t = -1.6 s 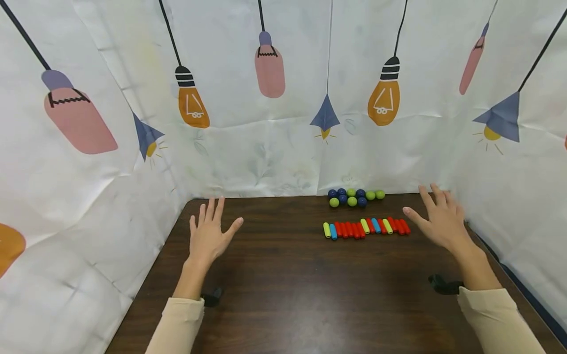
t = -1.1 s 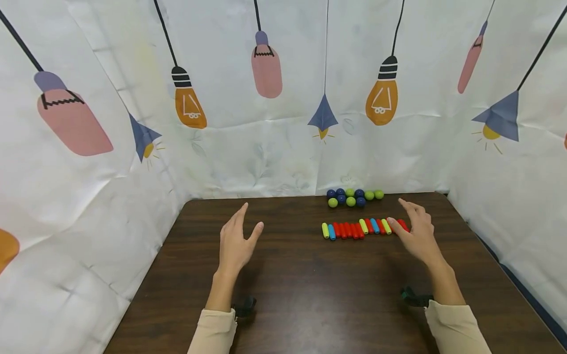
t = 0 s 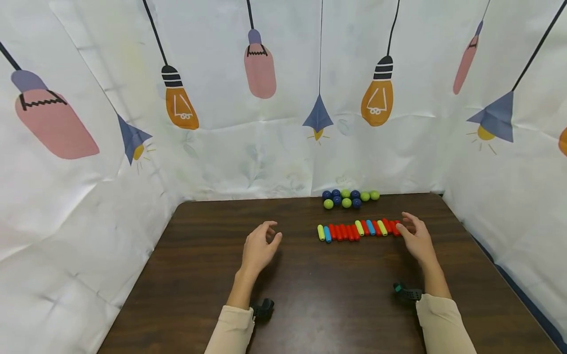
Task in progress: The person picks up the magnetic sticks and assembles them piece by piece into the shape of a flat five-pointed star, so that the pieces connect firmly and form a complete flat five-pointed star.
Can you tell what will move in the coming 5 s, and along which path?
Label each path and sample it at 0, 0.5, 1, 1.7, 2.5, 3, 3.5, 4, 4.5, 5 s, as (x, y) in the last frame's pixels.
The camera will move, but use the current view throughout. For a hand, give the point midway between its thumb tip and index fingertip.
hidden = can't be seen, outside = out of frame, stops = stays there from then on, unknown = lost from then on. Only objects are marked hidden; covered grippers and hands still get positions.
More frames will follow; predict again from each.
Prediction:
green magnetic ball: (328, 205) (328, 205) (328, 205) (328, 205) (328, 204) (321, 209) (307, 212) (293, 224) (284, 238) (279, 244)
red magnetic stick: (398, 227) (398, 227) (398, 227) (398, 227) (407, 228) (411, 230) (412, 231) (415, 230) (402, 222) (362, 224)
left hand: (270, 231) (287, 228) (304, 213) (326, 206) (325, 209) (318, 210) (304, 213) (289, 225) (279, 240) (274, 247)
right hand: (395, 218) (398, 224) (398, 226) (397, 226) (407, 232) (410, 235) (411, 235) (412, 233) (397, 224) (357, 227)

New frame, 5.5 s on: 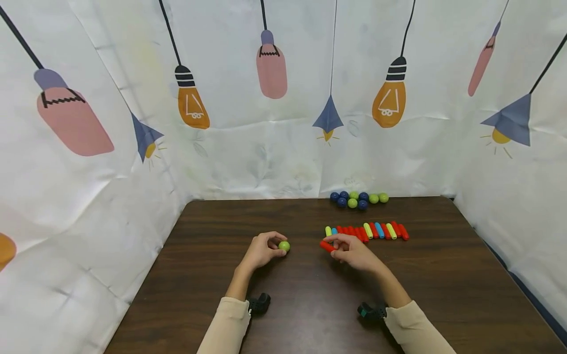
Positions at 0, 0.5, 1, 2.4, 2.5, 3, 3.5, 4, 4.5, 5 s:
green magnetic ball: (284, 246) (283, 247) (280, 246) (274, 245) stops
red magnetic stick: (327, 246) (299, 252) (295, 249) (288, 244) stops
dark blue magnetic ball: (362, 205) (362, 205) (362, 205) (362, 205) (362, 205) (363, 203) (364, 205) (365, 209) (354, 206) (328, 236)
right hand: (319, 250) (291, 256) (294, 253) (357, 210) (357, 208) (355, 203) (354, 207) (356, 212) (345, 207) (318, 238)

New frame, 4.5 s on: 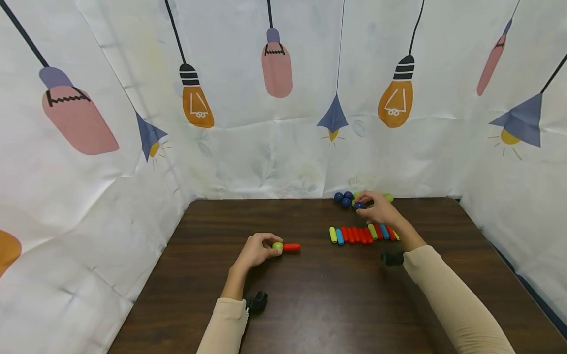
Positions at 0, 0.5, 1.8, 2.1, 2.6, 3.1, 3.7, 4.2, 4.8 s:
dark blue magnetic ball: (359, 206) (332, 237) (306, 249) (305, 247) stops
red magnetic stick: (409, 232) (409, 232) (409, 232) (409, 232) (409, 232) (409, 232) (410, 232) (414, 236) (422, 242)
right hand: (349, 208) (322, 239) (313, 240) (354, 221) (408, 220) (404, 227) (402, 231) (403, 235) (409, 242)

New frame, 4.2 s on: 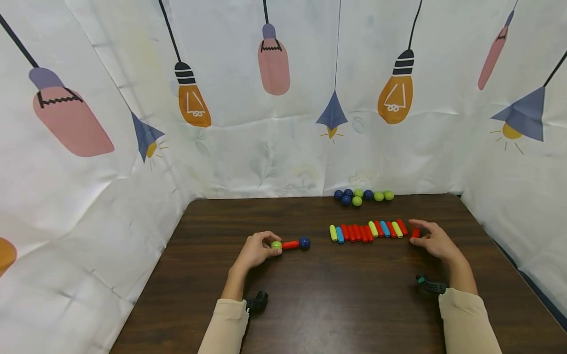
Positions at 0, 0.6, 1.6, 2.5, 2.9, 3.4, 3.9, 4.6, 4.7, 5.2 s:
green magnetic ball: (276, 246) (276, 245) (276, 245) (277, 257) (277, 260) (276, 263) (271, 267) stops
red magnetic stick: (291, 245) (291, 244) (290, 245) (289, 244) (288, 248) (288, 251) (285, 253) stops
dark blue magnetic ball: (305, 243) (304, 242) (304, 243) (298, 237) (298, 241) (298, 244) (293, 247) (288, 244) stops
red magnetic stick: (415, 233) (423, 239) (417, 239) (337, 240) (315, 251) (308, 249) (304, 252) (302, 246) stops
right hand: (404, 232) (410, 239) (410, 240) (327, 243) (306, 253) (300, 252) (298, 254) (339, 218) (347, 213) (352, 200)

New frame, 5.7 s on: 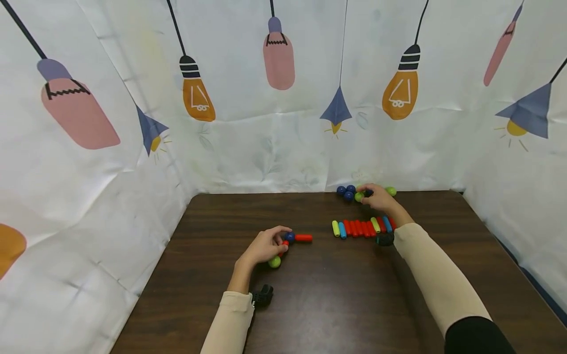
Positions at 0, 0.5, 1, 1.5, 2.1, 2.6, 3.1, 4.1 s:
green magnetic ball: (359, 197) (360, 200) (363, 202) (339, 222) (318, 238) (316, 245) (315, 242) (314, 241)
right hand: (352, 196) (351, 201) (354, 204) (329, 224) (306, 242) (306, 248) (346, 218) (397, 220)

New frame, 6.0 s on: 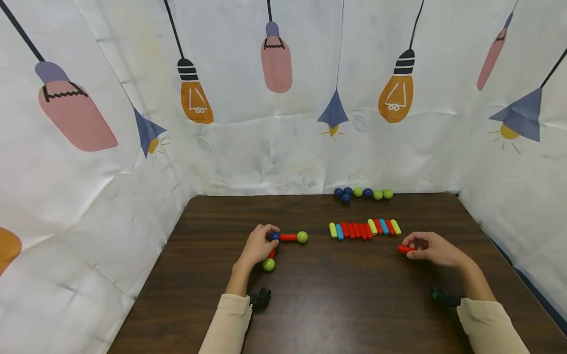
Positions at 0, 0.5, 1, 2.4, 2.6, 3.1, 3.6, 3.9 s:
green magnetic ball: (268, 265) (277, 272) stops
green magnetic ball: (302, 237) (302, 237) (302, 239) (291, 233) stops
red magnetic stick: (406, 249) (340, 244) (312, 245) (304, 239) stops
right hand: (399, 253) (333, 249) (304, 248) (350, 211) (348, 204) (337, 199) (337, 205) (335, 205)

